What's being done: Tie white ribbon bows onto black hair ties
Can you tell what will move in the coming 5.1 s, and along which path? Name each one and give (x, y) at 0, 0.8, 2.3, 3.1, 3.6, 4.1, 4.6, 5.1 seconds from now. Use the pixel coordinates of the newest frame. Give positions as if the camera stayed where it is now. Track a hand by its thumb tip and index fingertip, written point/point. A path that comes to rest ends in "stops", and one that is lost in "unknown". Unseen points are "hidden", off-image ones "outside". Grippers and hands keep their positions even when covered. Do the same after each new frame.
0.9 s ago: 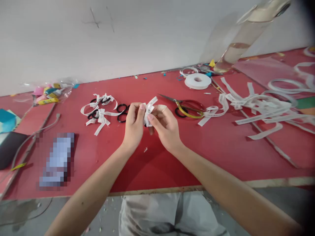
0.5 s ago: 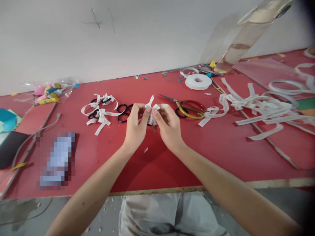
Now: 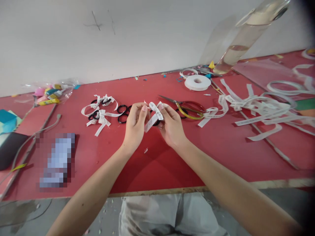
black hair tie with white bow: (155, 115) (151, 109) (149, 110) (98, 107) (92, 112) stops
white printed ribbon strip: (215, 113) (215, 113) (215, 113) (215, 113) (215, 113) (219, 109) (213, 117) (161, 129)
black hair tie: hidden hidden hidden (169, 111) (160, 114) (150, 118) stops
left hand: (147, 105)/(149, 110) (147, 107)/(146, 110) (146, 108)/(147, 110) (103, 108)/(97, 105) (114, 111)/(117, 106) (150, 127)/(155, 122) (157, 135)/(162, 123) (150, 121)/(146, 127)
right hand: (158, 104)/(157, 112) (157, 108)/(155, 109) (169, 105)/(166, 102) (148, 121)/(145, 116) (154, 117)/(146, 109) (183, 114)/(182, 109) (168, 138)/(160, 139) (153, 106)/(154, 106)

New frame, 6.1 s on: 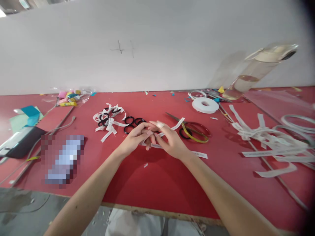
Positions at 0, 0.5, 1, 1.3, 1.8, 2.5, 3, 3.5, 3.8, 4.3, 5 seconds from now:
white printed ribbon strip: (166, 132) (165, 125) (151, 135) (152, 139) (153, 148) (134, 137) (133, 137) (135, 137) (137, 138) (139, 131) (141, 133)
left hand: (152, 132)/(155, 129) (152, 132)/(155, 127) (150, 131)/(155, 127) (150, 139)/(152, 140) (158, 150)/(162, 159) (142, 136)/(160, 128) (142, 129)/(159, 128) (139, 130)/(158, 119) (144, 131)/(155, 119) (141, 121)/(145, 115) (147, 127)/(141, 117)
right hand: (155, 134)/(148, 123) (189, 113)/(184, 108) (155, 134)/(150, 131) (159, 134)/(149, 131) (158, 139)/(144, 131) (152, 133)/(148, 140) (151, 133)/(147, 137) (151, 132)/(148, 136) (154, 130)/(151, 133) (147, 141)/(145, 147) (147, 145)/(145, 152)

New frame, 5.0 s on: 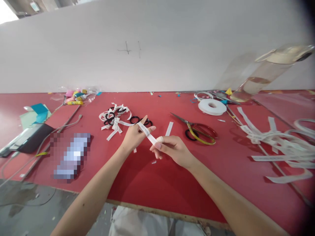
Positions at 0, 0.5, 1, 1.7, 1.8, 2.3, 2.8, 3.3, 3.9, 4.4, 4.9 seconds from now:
white printed ribbon strip: (147, 133) (159, 149) (149, 135) (144, 127) (141, 130) (142, 132) (143, 134) (147, 134) (148, 139) (158, 141) (160, 146)
left hand: (153, 127)/(146, 117) (171, 162)/(164, 155) (144, 130)/(165, 125) (141, 117)/(151, 113) (143, 118)/(151, 113) (142, 117)/(154, 114) unknown
right hand: (155, 144)/(151, 152) (166, 129)/(159, 135) (157, 137)/(152, 134) (159, 135)/(156, 136) (155, 140)/(151, 139) (149, 147)/(138, 141) (149, 145)/(139, 140) (157, 143)/(148, 138) (153, 142)/(143, 135) (163, 135)/(152, 129) (173, 125)/(169, 123)

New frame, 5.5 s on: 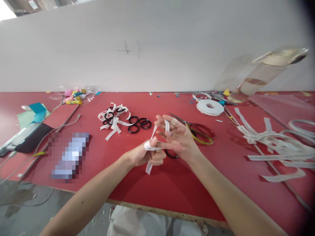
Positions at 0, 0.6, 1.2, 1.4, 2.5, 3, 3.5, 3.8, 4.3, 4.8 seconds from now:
white printed ribbon strip: (150, 145) (160, 150) (161, 154) (159, 147) (150, 135) (151, 135) (154, 142) (151, 143) (146, 141) (144, 132)
left hand: (159, 135)/(184, 154) (173, 150)/(173, 168) (175, 167)/(188, 155) (173, 156)/(180, 142) (159, 128)/(165, 128) (163, 132)/(166, 131) (169, 147)/(159, 152) (164, 146)/(163, 159) (151, 126)/(165, 152) (150, 121)/(159, 135)
right hand: (165, 132)/(163, 116) (166, 127)/(165, 117) (166, 129)/(165, 119) (170, 121)/(165, 114) (158, 137)/(157, 140) (163, 134)/(160, 131) (157, 136)/(151, 135) (156, 137)/(150, 136) (155, 136)/(152, 134) (162, 134)/(158, 130)

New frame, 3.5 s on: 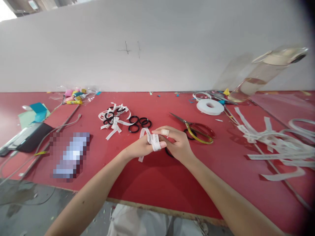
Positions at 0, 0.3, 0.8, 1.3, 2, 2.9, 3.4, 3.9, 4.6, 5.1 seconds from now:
white printed ribbon strip: (154, 142) (152, 142) (146, 141) (145, 132) (148, 133) (150, 141) (154, 152) (150, 149) (154, 153) (155, 152)
black hair tie: (170, 152) (170, 152) (170, 152) (170, 152) hidden (170, 145) (167, 142) (170, 139) (177, 125) (176, 123)
left hand: (169, 147)/(160, 151) (164, 145)/(164, 158) (151, 125)/(165, 151) (151, 120)/(159, 135) (159, 126)/(166, 131) (161, 136)/(171, 151) (166, 160)/(177, 171) (159, 153)/(174, 172) (165, 161)/(176, 180) (166, 162)/(177, 178)
right hand: (157, 136)/(151, 135) (156, 136)/(151, 135) (155, 135)/(153, 134) (163, 133)/(159, 130) (154, 139)/(157, 138) (164, 140)/(162, 140) (159, 139)/(158, 141) (163, 137)/(160, 137) (171, 122)/(170, 121) (169, 121)/(172, 123)

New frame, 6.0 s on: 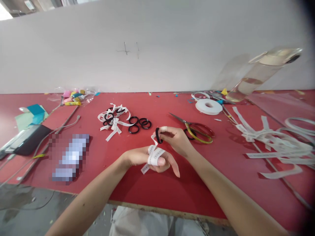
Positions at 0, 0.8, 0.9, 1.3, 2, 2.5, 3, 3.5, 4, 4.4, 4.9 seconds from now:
white printed ribbon strip: (154, 154) (147, 150) (143, 149) (143, 149) (149, 141) (150, 142) (149, 137) (150, 137) (145, 135) stops
black hair tie: (158, 136) (147, 137) (147, 137) (144, 144) (143, 131) (142, 137) (150, 130) hidden hidden hidden hidden
left hand: (167, 163)/(177, 179) (154, 149)/(175, 172) (149, 147)/(172, 169) (146, 151)/(175, 176) (150, 129)/(184, 142) (154, 129)/(186, 149) (149, 125)/(184, 145) (152, 125)/(176, 138) unknown
right hand: (156, 134)/(156, 136) (155, 125)/(155, 127) (156, 117)/(156, 120) (158, 106)/(157, 106) (160, 98)/(158, 95) (160, 99)/(165, 85) (165, 95)/(169, 94) (157, 117)/(162, 117) (159, 156)/(160, 156) stops

